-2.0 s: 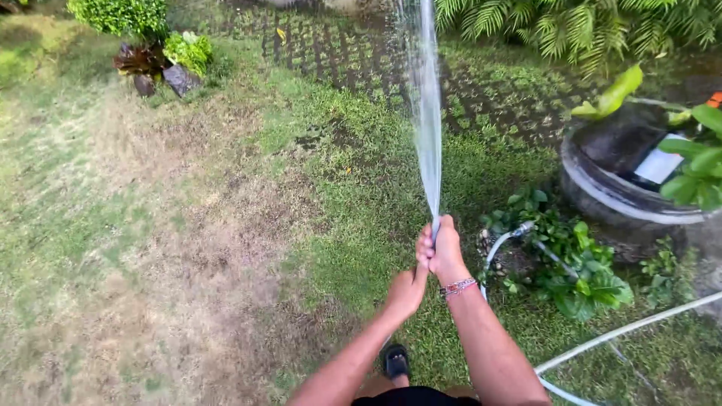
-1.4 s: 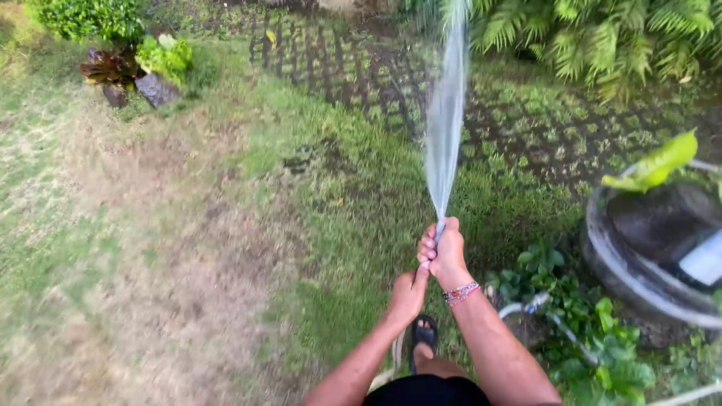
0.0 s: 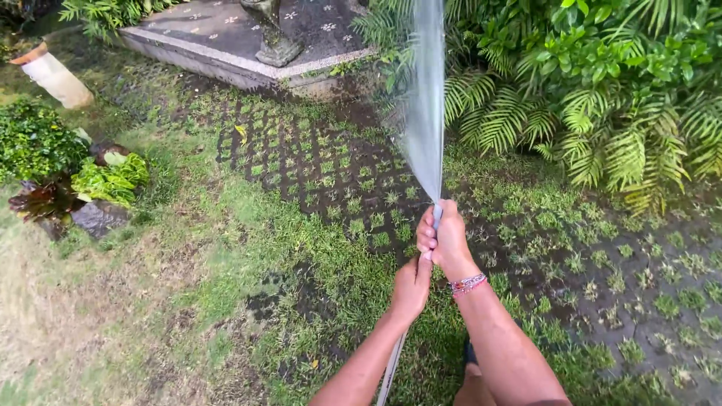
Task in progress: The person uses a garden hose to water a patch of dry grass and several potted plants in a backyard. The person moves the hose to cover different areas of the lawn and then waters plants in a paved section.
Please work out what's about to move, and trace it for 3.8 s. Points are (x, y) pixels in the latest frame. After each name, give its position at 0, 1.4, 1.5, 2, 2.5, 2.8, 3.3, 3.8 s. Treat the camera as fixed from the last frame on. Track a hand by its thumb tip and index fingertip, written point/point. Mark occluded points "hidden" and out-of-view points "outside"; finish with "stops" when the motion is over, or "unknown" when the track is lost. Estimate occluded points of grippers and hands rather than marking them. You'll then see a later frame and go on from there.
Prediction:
light grey garden hose: (435, 221) (469, 123) (470, 121) (469, 120) (467, 122) (465, 114) (463, 103) (467, 103)
left hand: (425, 255)/(430, 274) (461, 150)/(465, 171) (460, 149)/(466, 168) (459, 149)/(464, 169) (459, 151)/(466, 172) (456, 142)/(463, 161) (455, 138)/(461, 155) (459, 136)/(466, 156)
right hand: (440, 199)/(431, 221) (473, 106)/(467, 119) (475, 105)/(468, 118) (472, 105)/(466, 118) (470, 109)/(464, 120) (467, 98)/(462, 108) (468, 85)/(462, 97) (469, 86)/(463, 98)

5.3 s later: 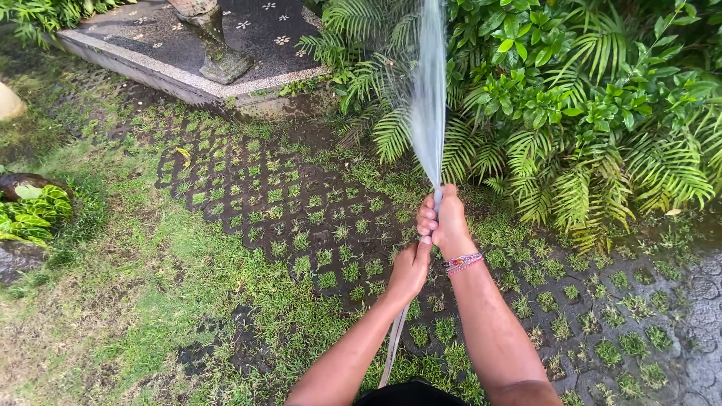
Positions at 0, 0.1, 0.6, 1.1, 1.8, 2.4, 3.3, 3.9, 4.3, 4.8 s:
light grey garden hose: (437, 205) (437, 207) (436, 223) (440, 230) (431, 235) (422, 218) (448, 167) (452, 192) (447, 218) (463, 227)
left hand: (425, 240)/(432, 263) (424, 240)/(432, 262) (426, 256)/(434, 282) (430, 263)/(437, 287) (424, 267)/(430, 291) (411, 251)/(421, 275) (435, 204)/(444, 225) (442, 228)/(446, 256) (436, 251)/(442, 271) (441, 256)/(446, 276)
right hand: (440, 189)/(432, 203) (442, 191)/(433, 205) (439, 207)/(432, 221) (443, 215)/(435, 227) (436, 219)/(425, 231) (422, 202)/(415, 216) (454, 149)/(440, 161) (459, 178)/(449, 190) (452, 205)/(443, 215) (471, 216)/(459, 223)

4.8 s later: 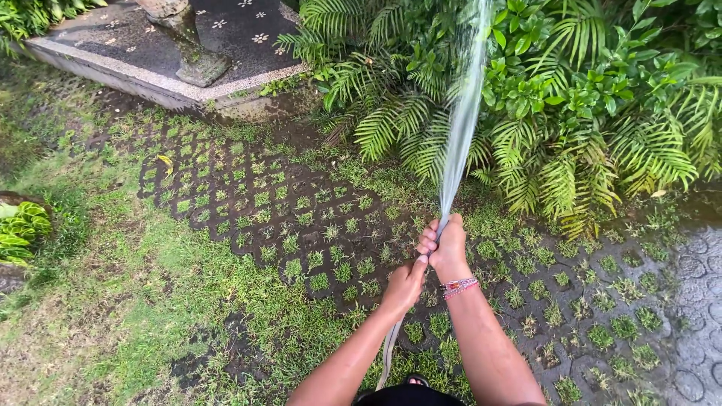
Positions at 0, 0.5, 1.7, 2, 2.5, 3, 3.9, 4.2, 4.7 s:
light grey garden hose: (441, 229) (444, 229) (508, 331) (525, 381) (478, 384) (429, 380) (374, 383) (359, 382) (337, 389)
left hand: (420, 261)/(426, 280) (429, 261)/(426, 287) (465, 348)/(461, 373) (483, 399)/outside outside (397, 402)/outside outside outside outside
right hand: (448, 217)/(436, 226) (454, 216)/(441, 228) (523, 319)/(504, 325) (542, 368)/(521, 374) (495, 370)/(478, 378) (443, 367)/(425, 377) (395, 363)/(366, 378) (378, 358)/(353, 379) (347, 366)/(328, 390)

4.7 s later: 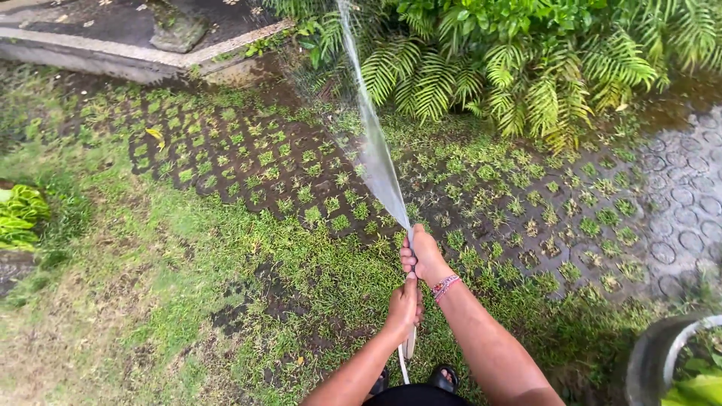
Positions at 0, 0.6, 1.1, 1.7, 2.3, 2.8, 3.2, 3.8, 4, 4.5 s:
light grey garden hose: (412, 245) (420, 235) (426, 230) (439, 223) (449, 221) (452, 232) stops
left hand: (412, 277)/(420, 298) (420, 269)/(428, 294) (427, 263)/(436, 285) (434, 258)/(442, 279) (444, 258)/(452, 280) (449, 267)/(455, 291) stops
right hand: (417, 228)/(407, 243) (423, 223)/(416, 235) (430, 216)/(422, 230) (443, 210)/(435, 220) (451, 211)/(446, 221) (454, 222)/(449, 231) (459, 217)/(453, 227) (454, 224)/(448, 234) (457, 214)/(444, 232) (462, 219)/(452, 231)

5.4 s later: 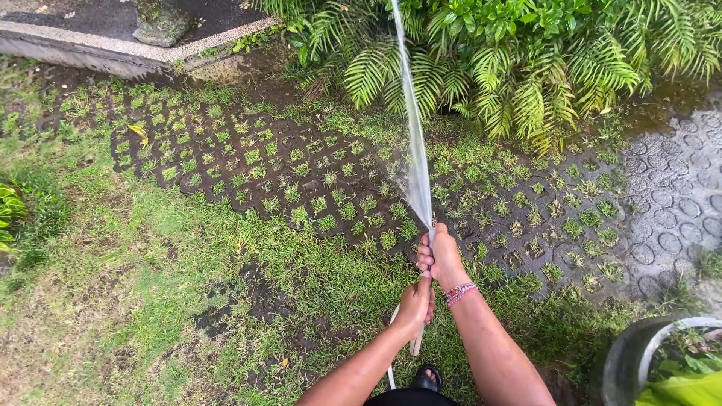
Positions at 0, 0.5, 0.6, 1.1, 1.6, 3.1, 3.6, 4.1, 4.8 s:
light grey garden hose: (431, 242) (436, 247) (437, 251) (441, 264) (450, 291) outside outside outside outside
left hand: (427, 274)/(433, 297) (429, 279)/(435, 301) (429, 280)/(433, 303) (424, 288)/(417, 314) (424, 309)/(409, 330) outside outside outside outside
right hand: (438, 228)/(427, 240) (443, 233)/(433, 244) (446, 236)/(435, 247) (452, 252)/(439, 259) (461, 280)/(448, 285) outside outside outside outside

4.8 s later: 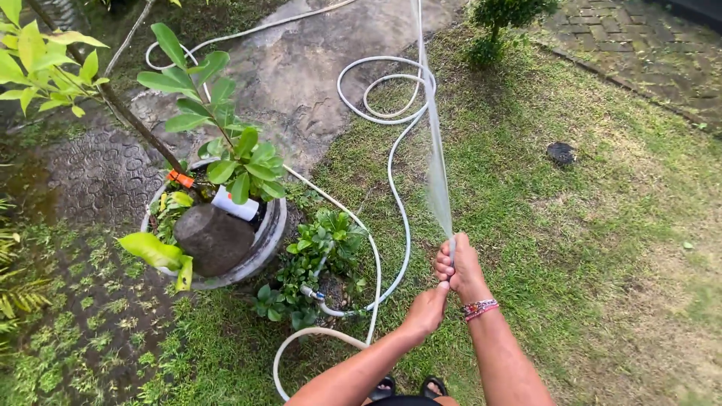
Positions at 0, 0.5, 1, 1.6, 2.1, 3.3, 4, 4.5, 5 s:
light grey garden hose: (451, 251) (464, 248) (460, 248) (452, 249) (448, 243) (429, 235) (402, 227) (403, 230) (443, 253)
left hand: (445, 281)/(443, 310) (458, 277)/(455, 305) (453, 274)/(453, 304) (445, 276)/(444, 305) (442, 271)/(442, 299) (429, 262)/(439, 290) (402, 254)/(415, 281) (405, 258)/(417, 283) (435, 277)/(436, 301)
right hand: (451, 237)/(446, 249) (464, 233)/(459, 246) (461, 232)/(456, 245) (453, 234)/(448, 247) (449, 229)/(443, 240) (425, 221)/(424, 234) (397, 211)/(397, 226) (398, 216)/(397, 229) (443, 241)/(439, 250)

